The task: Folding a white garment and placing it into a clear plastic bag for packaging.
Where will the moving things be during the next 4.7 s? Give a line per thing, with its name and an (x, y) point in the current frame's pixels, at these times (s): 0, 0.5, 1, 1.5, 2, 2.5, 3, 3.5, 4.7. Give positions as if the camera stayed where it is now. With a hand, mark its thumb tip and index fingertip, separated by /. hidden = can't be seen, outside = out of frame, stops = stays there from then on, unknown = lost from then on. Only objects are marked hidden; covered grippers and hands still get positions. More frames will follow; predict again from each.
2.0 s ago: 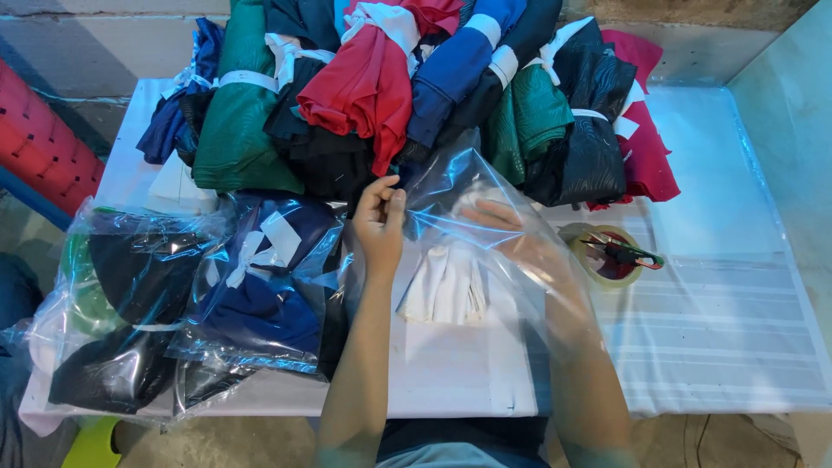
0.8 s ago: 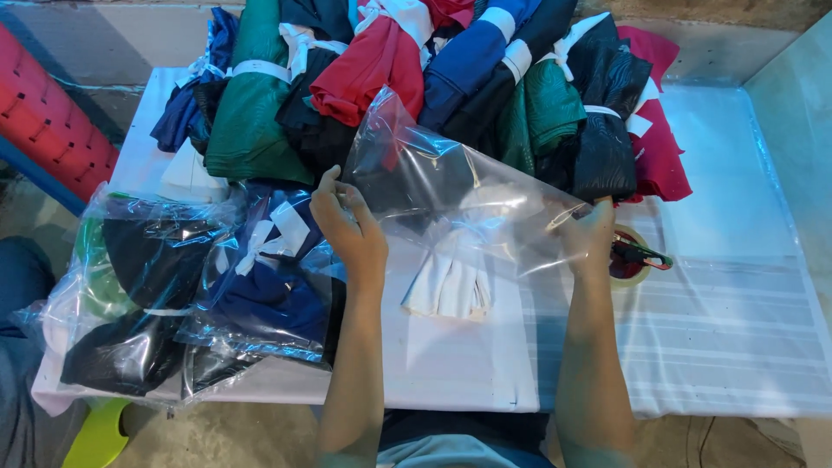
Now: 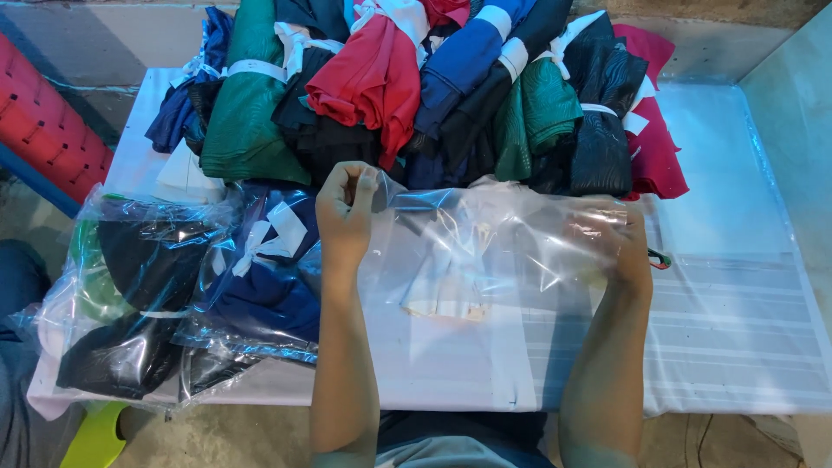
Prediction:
clear plastic bag: (491, 244) (457, 233) (459, 237) (468, 169) (460, 139) (470, 145) (430, 206) (439, 213) (447, 221)
left hand: (366, 173)/(375, 177) (476, 223)/(463, 187) (474, 238)/(458, 195) (346, 198)/(366, 217) (354, 194)/(376, 201) (362, 191)/(344, 182) (533, 218)/(512, 206) (499, 207)/(493, 213) (556, 280)/(554, 242)
right hand: (570, 212)/(568, 208) (546, 194)/(539, 203) (535, 211)/(535, 202) (608, 191)/(578, 175) (568, 191)/(583, 185) (595, 182)/(615, 168) (521, 236)/(536, 230) (535, 209)/(539, 227) (496, 244)/(497, 229)

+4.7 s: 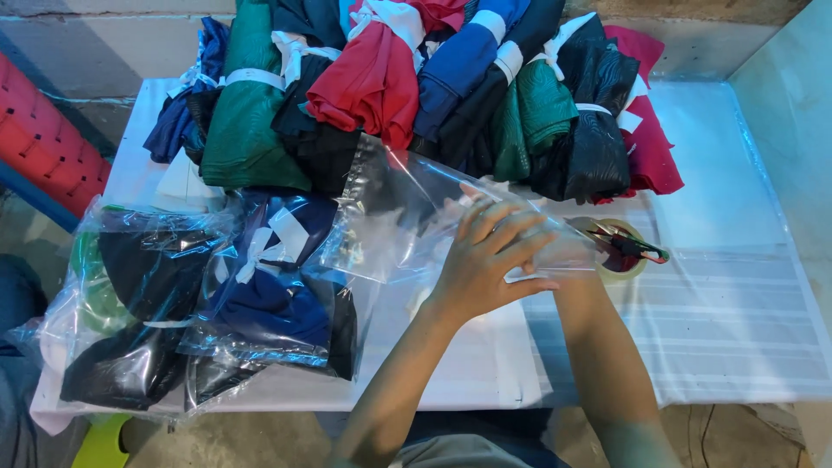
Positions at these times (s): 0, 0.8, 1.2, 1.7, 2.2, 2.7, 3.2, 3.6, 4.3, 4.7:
clear plastic bag: (449, 221) (397, 194) (395, 199) (397, 219) (377, 229) (365, 238) (377, 236) (367, 238) (370, 243) (384, 218)
tied white garment bundle: (429, 283) (461, 252) (544, 243) (641, 224) (562, 240) (550, 237) (562, 256) (557, 240) (522, 253) (490, 281)
left hand: (558, 277)/(555, 240) (435, 202)/(404, 177) (434, 218)/(410, 190) (449, 227)/(430, 201) (428, 211)/(408, 193) (425, 209)/(382, 189) (482, 244)/(432, 195) (439, 234)/(449, 221) (466, 247)/(475, 222) (485, 262)/(498, 238)
right hand: (497, 243)/(498, 228) (453, 225)/(480, 226) (553, 225)/(545, 218) (597, 258)/(615, 227) (588, 229)/(597, 215) (551, 204)/(556, 225) (560, 219)/(543, 258) (531, 213)/(525, 246) (490, 224)/(493, 226) (462, 260)/(460, 259)

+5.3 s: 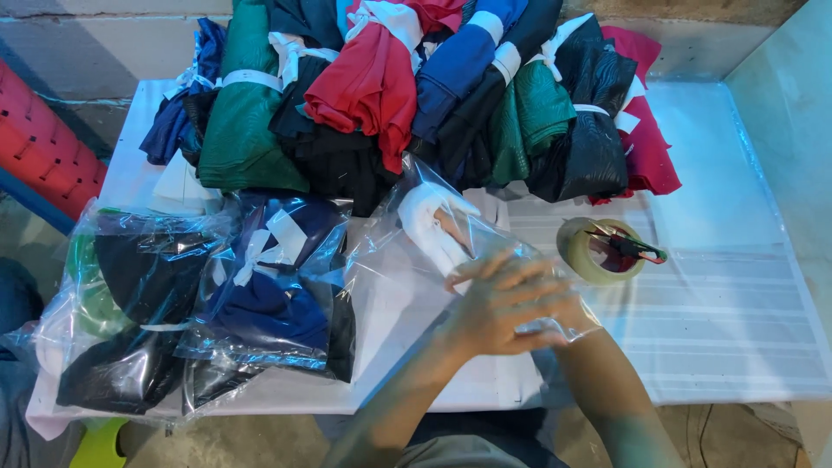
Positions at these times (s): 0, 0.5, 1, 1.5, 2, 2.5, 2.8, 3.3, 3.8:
clear plastic bag: (462, 254) (464, 257) (464, 254) (474, 260) (469, 261) (463, 254) (456, 257) (461, 246) (462, 294)
tied white garment bundle: (439, 237) (477, 272) (477, 254) (480, 266) (453, 253) (446, 247) (458, 266) (467, 256) (469, 300)
left hand: (562, 333)/(568, 297) (416, 197)/(390, 186) (406, 204)/(391, 181) (406, 204)/(386, 179) (418, 211)/(389, 186) (438, 219)/(388, 194) (444, 228)/(444, 196) (437, 247)/(398, 237) (450, 217)/(426, 227)
right hand: (459, 255)/(456, 231) (454, 289)/(445, 259) (469, 260)/(453, 233) (479, 263)/(475, 237) (448, 244)/(461, 240) (444, 248)/(460, 211) (431, 255)/(433, 217) (575, 191)/(558, 206) (488, 219)/(514, 210)

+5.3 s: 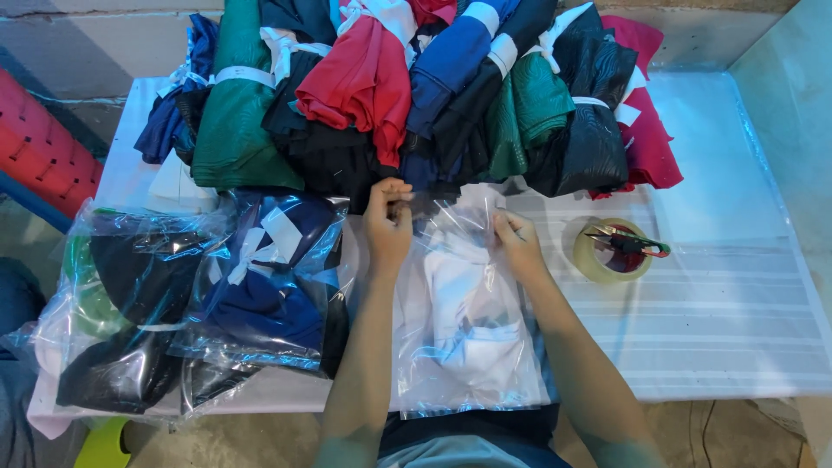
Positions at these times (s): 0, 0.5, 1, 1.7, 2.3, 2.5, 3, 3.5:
clear plastic bag: (462, 306) (465, 309) (473, 312) (486, 261) (495, 215) (538, 186) (462, 237) (466, 275)
tied white garment bundle: (462, 309) (461, 309) (468, 309) (474, 275) (469, 253) (493, 225) (452, 270) (449, 298)
left hand: (398, 203)/(402, 185) (452, 213)/(466, 191) (444, 224)/(458, 196) (436, 201)/(437, 201) (397, 194)/(427, 176) (447, 218)/(464, 194) (411, 193)/(427, 174) (435, 218)/(446, 208)
right hand: (492, 211)/(487, 231) (473, 234)/(464, 234) (482, 217)/(472, 211) (551, 184)/(541, 194) (539, 211)/(533, 206) (571, 198)/(569, 186) (507, 205)/(493, 202) (500, 234)/(490, 234)

